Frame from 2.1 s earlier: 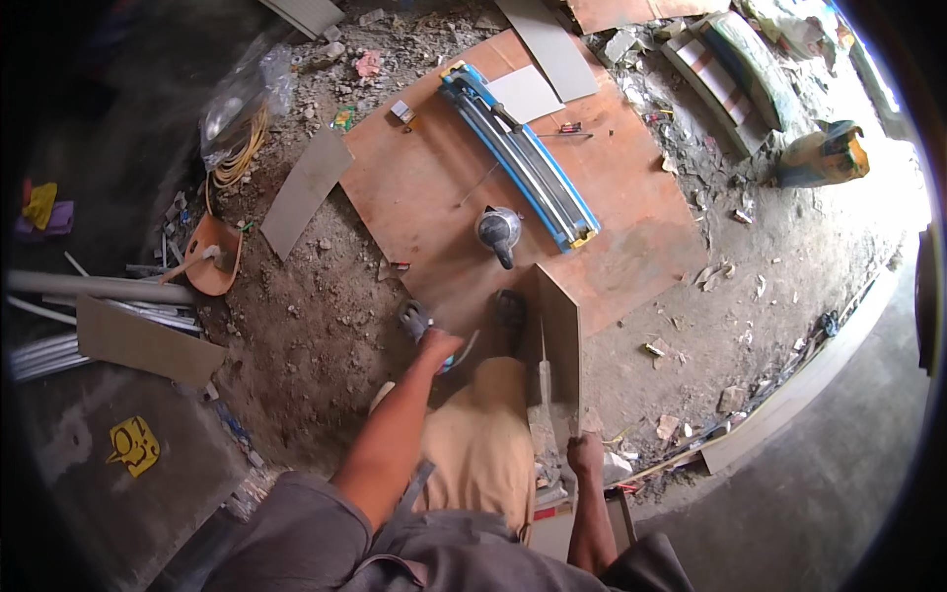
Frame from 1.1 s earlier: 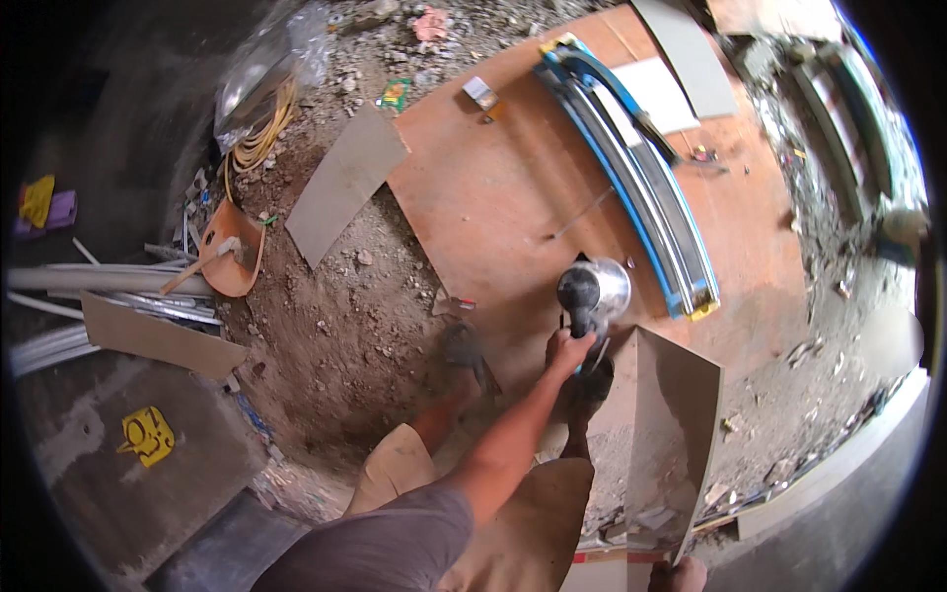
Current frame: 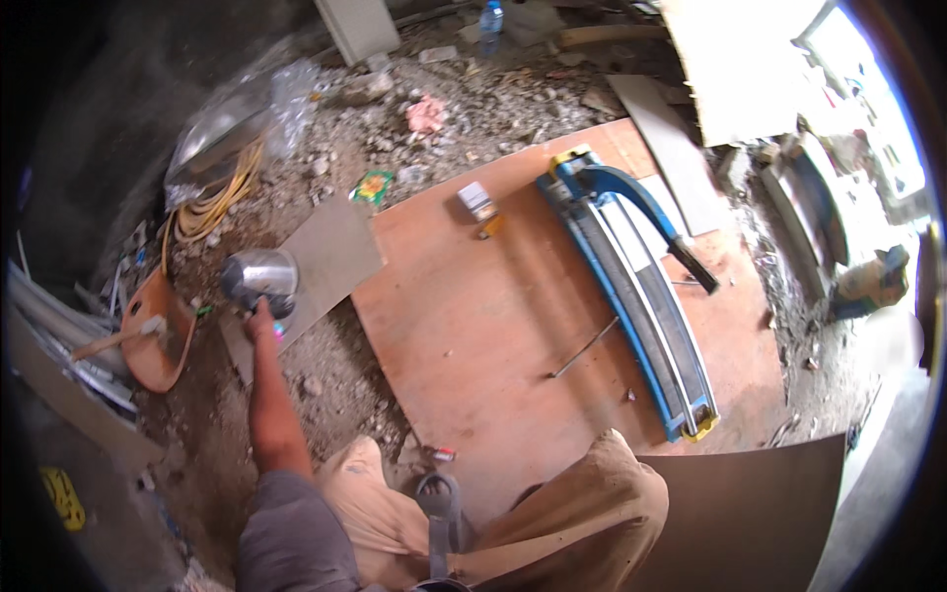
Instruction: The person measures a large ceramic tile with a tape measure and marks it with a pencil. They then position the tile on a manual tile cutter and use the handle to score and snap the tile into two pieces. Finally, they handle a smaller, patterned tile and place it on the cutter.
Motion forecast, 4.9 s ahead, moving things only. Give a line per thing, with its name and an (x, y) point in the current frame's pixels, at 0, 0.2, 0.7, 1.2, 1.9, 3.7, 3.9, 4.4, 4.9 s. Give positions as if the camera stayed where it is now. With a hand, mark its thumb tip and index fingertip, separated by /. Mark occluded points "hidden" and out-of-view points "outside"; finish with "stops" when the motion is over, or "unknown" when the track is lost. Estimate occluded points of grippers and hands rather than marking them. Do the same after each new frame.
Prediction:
large beige ceramic tile: (740, 518) (743, 533) (727, 556) (726, 538) (715, 567) (588, 284) (571, 349) (511, 336) (505, 342)
pink and blue tape measure: (277, 329) (274, 324) (338, 363) (576, 440) hidden (445, 402) (450, 409) (357, 439) (359, 445)
left hand: (262, 295)/(252, 312) (266, 282)/(260, 299) (354, 333)/(353, 335) (621, 456)/(639, 413) (681, 480)/(688, 462) (453, 370)/(468, 374) (458, 377)/(472, 380) (356, 401)/(371, 417) (371, 419)/(373, 429)
right hand: (754, 591)/(761, 578) outside unknown

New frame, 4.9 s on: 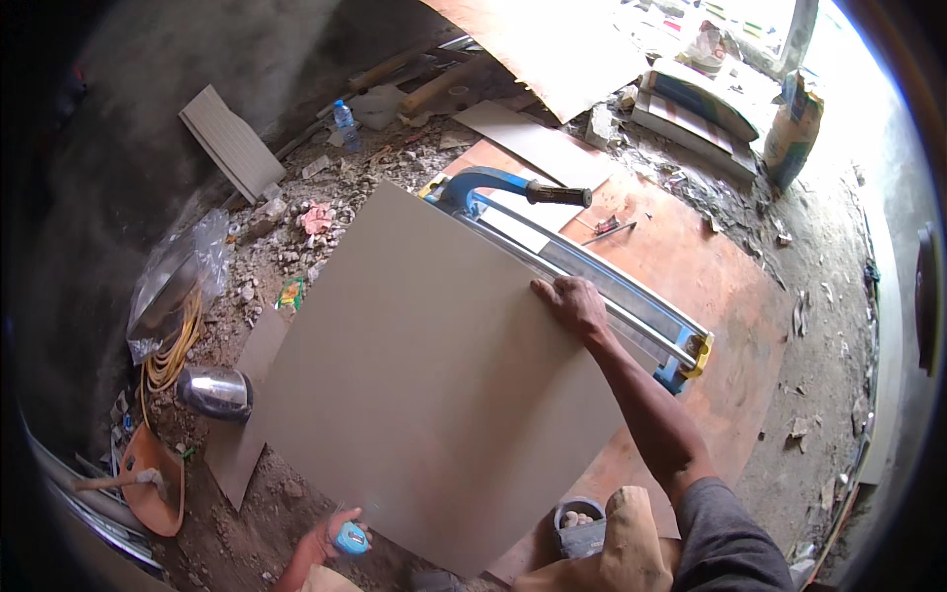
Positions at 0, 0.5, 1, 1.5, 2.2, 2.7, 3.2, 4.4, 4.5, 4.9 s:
large beige ceramic tile: (436, 377) (441, 401) (448, 409) (455, 412) (450, 400) stops
pink and blue tape measure: (351, 539) (353, 539) (350, 533) (351, 529) (397, 476) (459, 477) (487, 450) (503, 448) (507, 453) (520, 461)
black and white marker pen: hidden hidden hidden hidden (406, 428) (559, 354) (522, 444) (544, 454) stops
left hand: (353, 509)/(360, 520) (361, 511)/(368, 526) (360, 508)/(365, 521) (354, 502)/(368, 514) (413, 481)/(409, 462) (493, 456)/(489, 446) (499, 460)/(476, 423) (510, 441)/(521, 443) (509, 448)/(521, 450) (525, 465)/(508, 463)
right hand: (536, 285)/(555, 301) (531, 305)/(549, 319) (536, 313)/(549, 325) (550, 314)/(558, 317) (489, 384)/(485, 382) (556, 327)/(549, 339) (497, 452)/(494, 449) (526, 456)/(511, 439) (527, 448)/(515, 442) (519, 451)/(527, 461)

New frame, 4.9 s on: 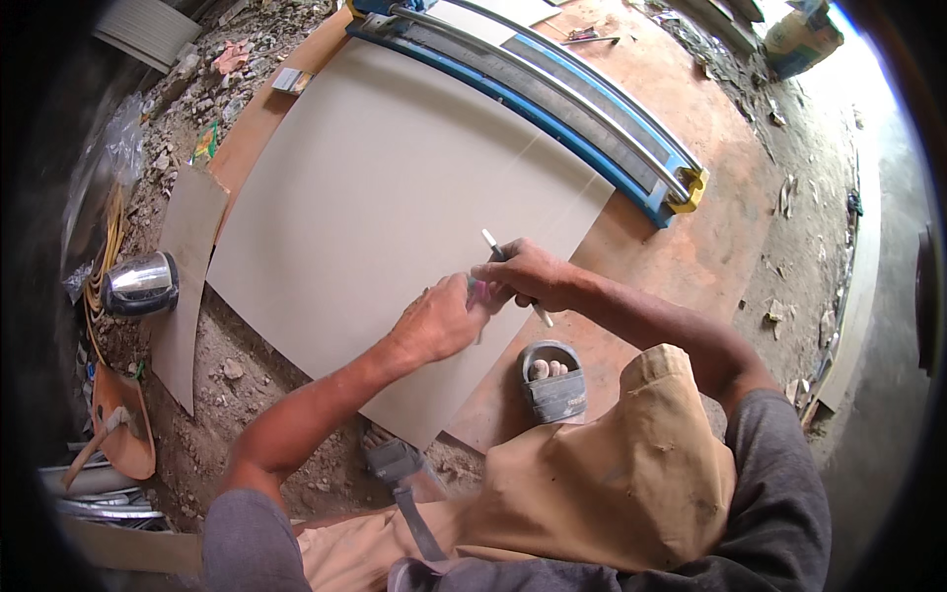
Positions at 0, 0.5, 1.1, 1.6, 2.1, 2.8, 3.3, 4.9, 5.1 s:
pink and blue tape measure: (478, 292) (471, 278) (452, 378) (458, 389) stops
black and white marker pen: (515, 277) (521, 273) (631, 181) (617, 175) (521, 172) (526, 210) (546, 237) (587, 290) (588, 292)
small white pen cap: hidden hidden hidden hidden (498, 190) (501, 206) (507, 233) stops
left hand: (485, 295)/(464, 295) (484, 281)/(479, 274) (470, 355)/(462, 364) (467, 364)/(461, 368) (469, 364)/(465, 367) (471, 365)/(469, 366) (471, 364)/(466, 367) (479, 368)/(475, 383) (481, 367)/(475, 382)
right hand: (476, 277)/(488, 291) (489, 269)/(492, 275) (601, 169)/(607, 179) (617, 168)/(607, 167) (562, 174)/(556, 159) (521, 209)/(517, 210) (524, 241)/(526, 235) (574, 292)/(562, 285) (574, 293)/(562, 286)

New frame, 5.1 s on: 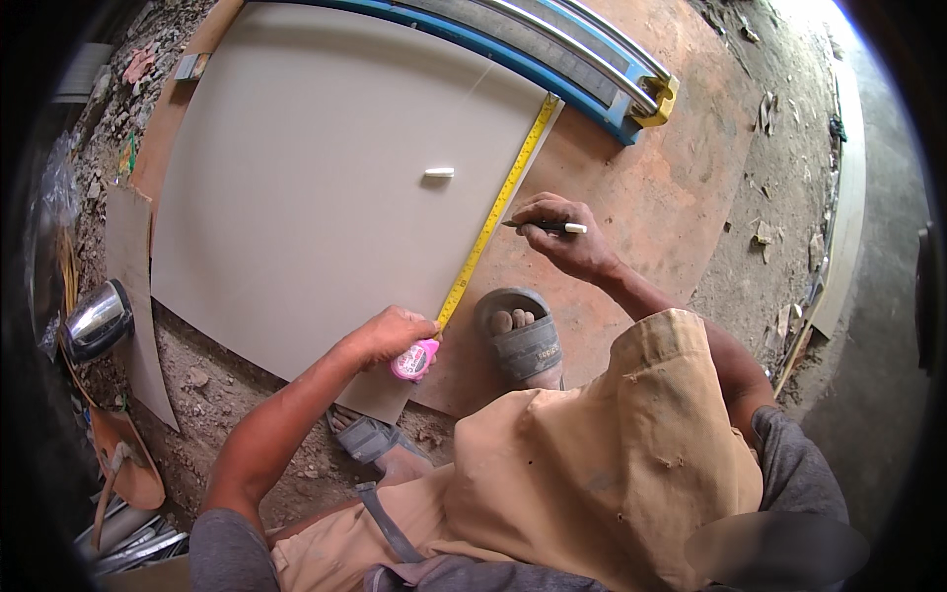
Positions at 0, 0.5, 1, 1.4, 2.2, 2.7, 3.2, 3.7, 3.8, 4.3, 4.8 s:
pink and blue tape measure: (416, 358) (416, 358) (415, 359) (416, 359) (406, 355) (365, 336) (173, 278) (160, 233) (160, 229) (162, 216) (172, 211)
black and white marker pen: (546, 226) (543, 226) (540, 226) (538, 227) (534, 207) (559, 175) (465, 102) (436, 115) (430, 115) (410, 115) (411, 81)
left hand: (438, 325)/(435, 343) (435, 328)/(436, 344) (436, 328)/(437, 345) (436, 327)/(437, 345) (422, 331)/(422, 332) (376, 309)/(375, 319) (170, 251)/(174, 258) (159, 212)/(165, 219) (159, 208)/(165, 215) (163, 198)/(168, 204) (169, 195)/(174, 201)
right hand: (530, 229)/(515, 223) (526, 230)/(511, 223) (524, 231)/(510, 223) (524, 231)/(509, 223) (528, 214)/(527, 209) (540, 189)/(529, 179) (455, 117)/(441, 115) (427, 128)/(419, 126) (421, 130)/(413, 128) (401, 130)/(393, 127) (397, 100)/(384, 95)

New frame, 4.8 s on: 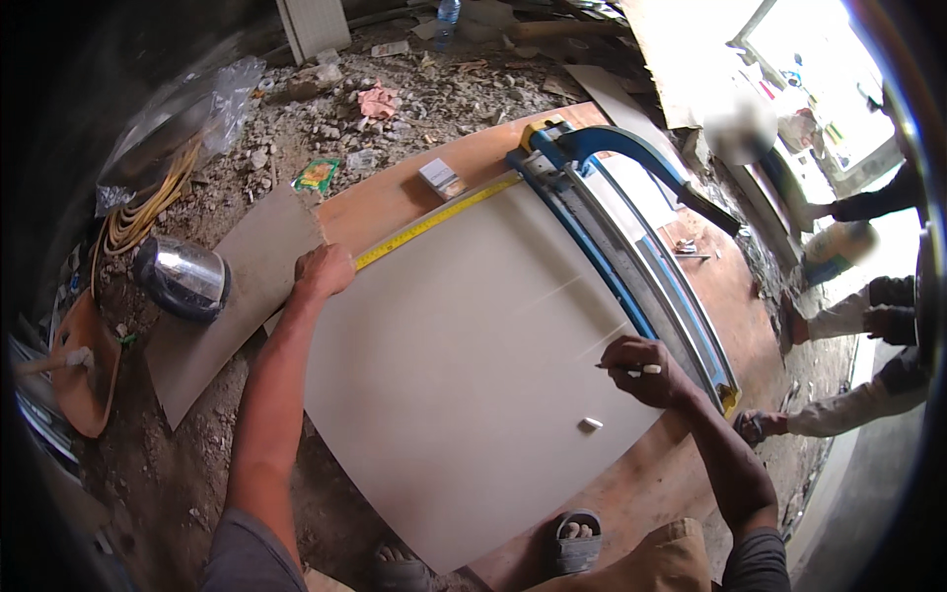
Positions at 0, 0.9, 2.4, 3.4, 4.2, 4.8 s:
black and white marker pen: (629, 367) (457, 271) (464, 277) (467, 204) stops
right hand: (613, 372)/(608, 365) (447, 261)/(442, 261) (450, 272)/(446, 271) (451, 210)/(446, 206) stops

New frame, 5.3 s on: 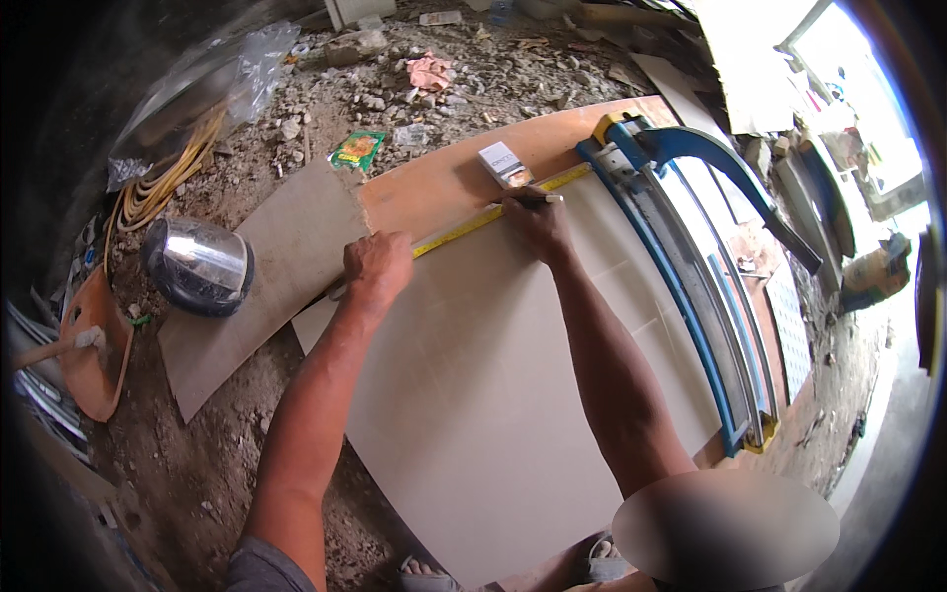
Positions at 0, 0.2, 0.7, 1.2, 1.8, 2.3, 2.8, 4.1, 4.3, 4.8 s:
pink and blue tape measure: (382, 266) (380, 265) (364, 271) (419, 356) (442, 477) (408, 525) (459, 514) (491, 519) (412, 508) hidden
black and white marker pen: (528, 201) (544, 193) (653, 247) (684, 470) (779, 413) (637, 429) (625, 458) (604, 473) (602, 473) (594, 470)
small white pen cap: (646, 447) (646, 447) (646, 447) (646, 447) (646, 447) (629, 460) (611, 474) (586, 485) (582, 487) (576, 483)
left hand: (403, 251)/(396, 254) (399, 250)/(398, 250) (391, 245)/(386, 244) (451, 314)/(450, 322) (477, 454)/(463, 460) (431, 510)/(415, 509) (483, 486)/(482, 495) (510, 492)/(511, 496) (405, 474)/(410, 463) unknown
right hand: (510, 200)/(508, 195) (519, 189)/(515, 187) (610, 256)/(593, 249) (683, 478)/(674, 469) (763, 409)/(757, 399) (639, 443)/(642, 434) (617, 477)/(619, 468) (593, 491)/(591, 484) (592, 489)/(591, 480) (586, 486)/(585, 476)

